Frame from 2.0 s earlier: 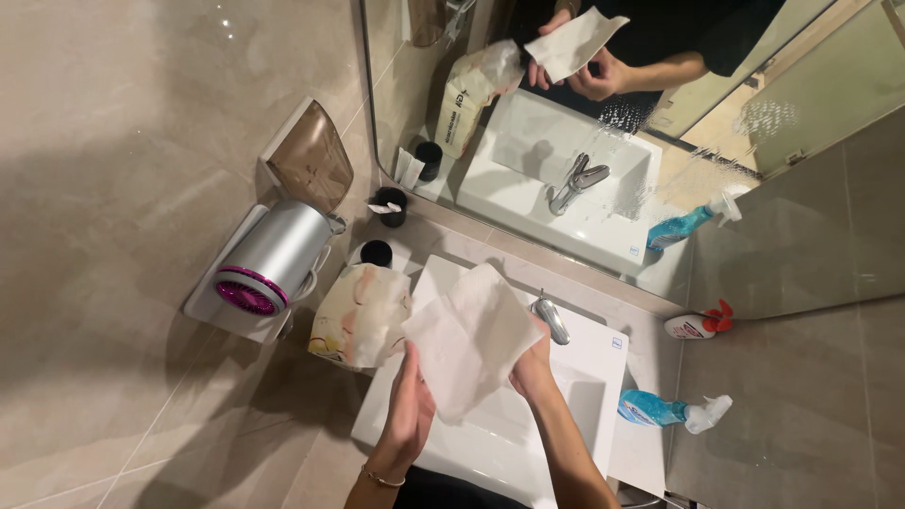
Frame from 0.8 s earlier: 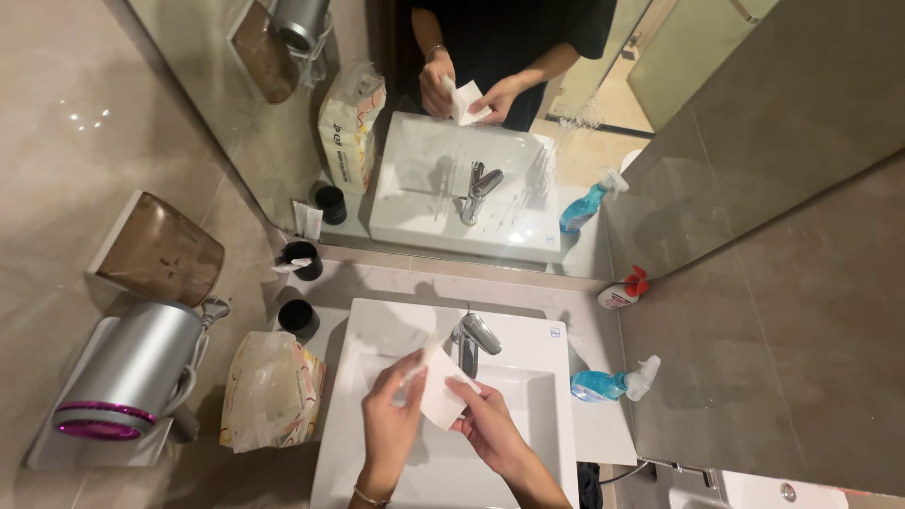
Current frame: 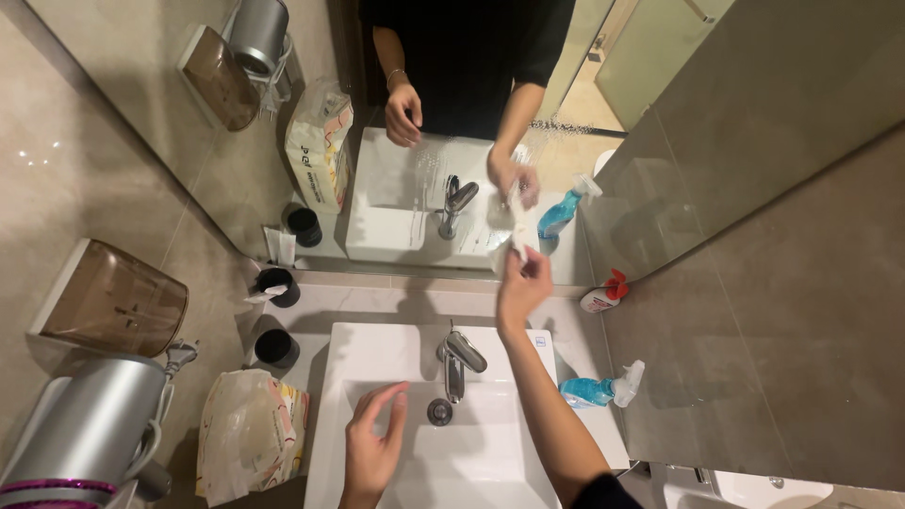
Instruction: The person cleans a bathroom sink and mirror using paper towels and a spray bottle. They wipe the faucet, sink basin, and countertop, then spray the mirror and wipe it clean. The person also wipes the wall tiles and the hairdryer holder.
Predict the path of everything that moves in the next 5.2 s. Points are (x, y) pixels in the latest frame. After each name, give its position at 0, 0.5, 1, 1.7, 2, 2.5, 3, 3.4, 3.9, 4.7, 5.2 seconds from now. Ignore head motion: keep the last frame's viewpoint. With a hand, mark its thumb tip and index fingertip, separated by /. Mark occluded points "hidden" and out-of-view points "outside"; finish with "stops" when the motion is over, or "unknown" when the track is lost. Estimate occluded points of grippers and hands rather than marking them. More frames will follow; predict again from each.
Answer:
white paper towel: (519, 245) (497, 237) (508, 220) (533, 158) (440, 216) (419, 174) (430, 152) (442, 251) (456, 254) (520, 237) (561, 260)
left hand: (402, 401)/(400, 387) (380, 405)/(382, 396) (375, 400)/(376, 392) (355, 399)/(358, 392) (362, 391)/(352, 379) (356, 375)/(353, 376) (354, 371)/(348, 379) (357, 374)/(350, 383) (353, 373)/(345, 385) (348, 375)/(340, 384) (347, 377)/(338, 389)
right hand: (511, 249)/(518, 247) (488, 254)/(498, 233) (500, 227)/(503, 216) (528, 175)/(530, 169) (456, 232)/(442, 217) (435, 206)/(416, 189) (437, 186)/(418, 172) (458, 258)/(436, 251) (472, 266)/(457, 251) (512, 249)/(517, 242) (556, 261)/(558, 263)

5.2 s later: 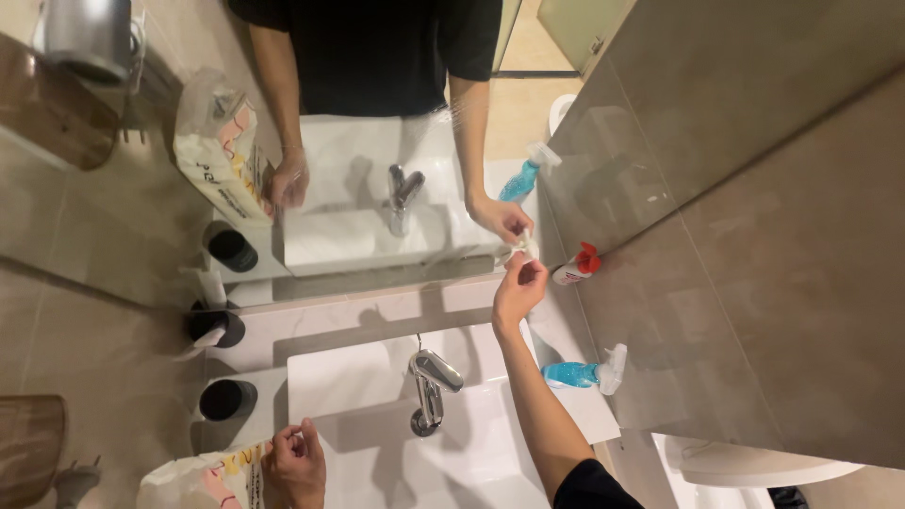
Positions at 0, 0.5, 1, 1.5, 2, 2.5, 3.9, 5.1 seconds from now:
white paper towel: (525, 253) (526, 229) (441, 213) (381, 248) (375, 241) (377, 144) (277, 236) (245, 186)
left hand: (309, 418)/(301, 432) (306, 419)/(296, 432) (309, 418)/(298, 428) (311, 415)/(300, 424) (310, 412)/(301, 421) (316, 407)/(304, 415) (326, 412)/(316, 416) (320, 407)/(311, 411)
right hand: (519, 255)/(521, 256) (509, 226)/(518, 224) (433, 224)/(434, 212) (387, 264)/(373, 248) (386, 257)/(370, 240) (367, 192)/(353, 173) (297, 263)/(274, 249) (261, 225)/(236, 215)

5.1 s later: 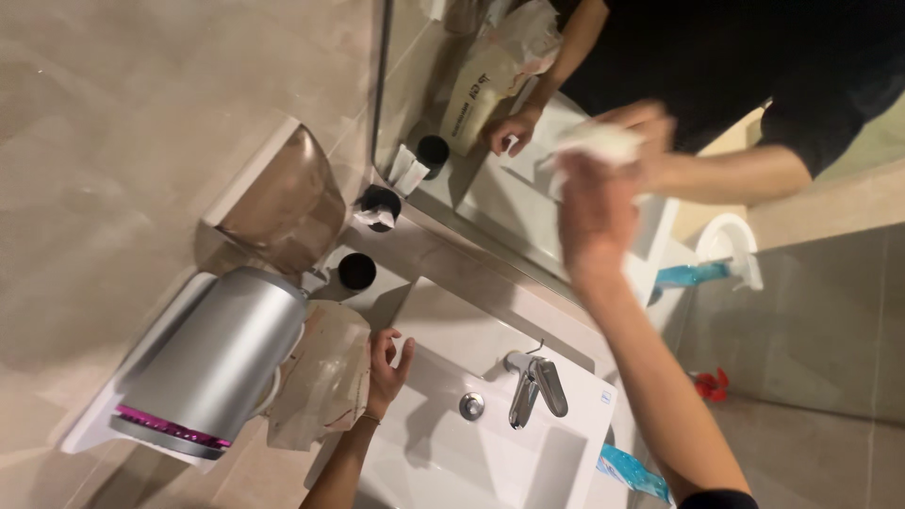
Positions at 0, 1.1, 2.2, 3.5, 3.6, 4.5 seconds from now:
white paper towel: (595, 150) (409, 173) (404, 187) (377, 120) (376, 119) (449, 192)
right hand: (566, 185)/(569, 166) (418, 211)/(409, 198) (423, 214)/(417, 204) (397, 161)/(381, 131) (398, 157)/(381, 127) (470, 219)/(454, 193)

